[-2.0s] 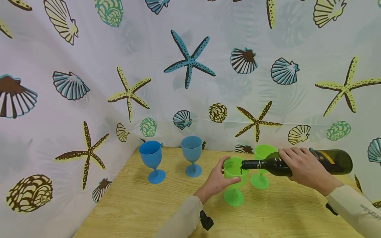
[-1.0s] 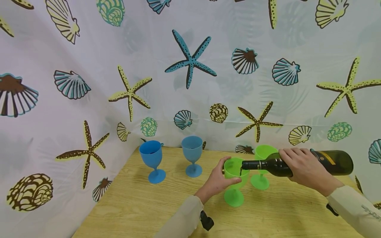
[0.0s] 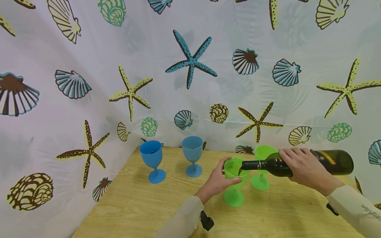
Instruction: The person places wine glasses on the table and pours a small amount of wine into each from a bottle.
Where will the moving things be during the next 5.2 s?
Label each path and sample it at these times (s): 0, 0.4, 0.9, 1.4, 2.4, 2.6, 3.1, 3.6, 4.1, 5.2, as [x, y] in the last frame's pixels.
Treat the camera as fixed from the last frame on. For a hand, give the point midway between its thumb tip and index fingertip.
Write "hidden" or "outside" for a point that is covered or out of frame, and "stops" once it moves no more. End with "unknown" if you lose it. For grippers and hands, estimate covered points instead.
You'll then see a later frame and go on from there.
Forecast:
dark green wine bottle: [302, 163] [302, 164] [302, 163] [302, 163] [302, 163] [302, 163] [303, 163] [303, 162] [303, 163] [298, 180]

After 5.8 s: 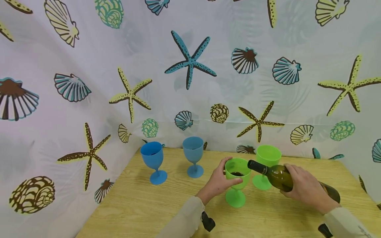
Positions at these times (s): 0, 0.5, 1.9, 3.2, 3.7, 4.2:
dark green wine bottle: [296, 182] [300, 184] [293, 176] [299, 175] stops
green plastic wine glass: [237, 182] [237, 182] [237, 181] [233, 164] [236, 160] [238, 155]
left hand: [222, 162] [222, 162] [222, 162] [219, 146] [222, 143] [223, 140]
right hand: [263, 172] [266, 173] [270, 162] [278, 162] stops

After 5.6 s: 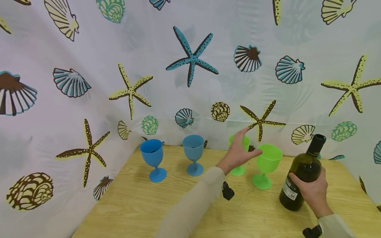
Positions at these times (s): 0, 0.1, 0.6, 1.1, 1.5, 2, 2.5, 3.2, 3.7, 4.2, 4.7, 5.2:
dark green wine bottle: [302, 175] [302, 175] [302, 175] [302, 175] [302, 175] [302, 175] [302, 175] [301, 175] [301, 175] [301, 175] [297, 176] [292, 178]
green plastic wine glass: [267, 167] [267, 167] [267, 167] [267, 166] [267, 167] [264, 169] [260, 172] [253, 177] [249, 181] [244, 184] [241, 185] [240, 186]
left hand: [239, 137] [245, 140] [254, 151] [251, 149] [250, 149] [248, 153] [244, 156] [238, 160] [233, 162] [229, 165] [226, 167] [225, 167]
right hand: [281, 162] [281, 162] [281, 162] [281, 162] [281, 162] [281, 162] [281, 162] [281, 162] [281, 162] [280, 162] [274, 163] [267, 170]

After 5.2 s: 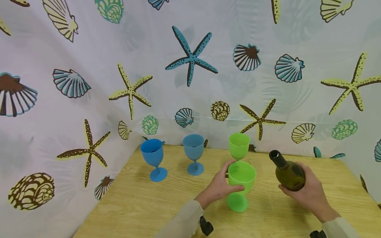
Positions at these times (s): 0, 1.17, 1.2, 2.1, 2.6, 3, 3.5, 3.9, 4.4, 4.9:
dark green wine bottle: [292, 177] [307, 180] [307, 180] [308, 174] [309, 171] [310, 169] stops

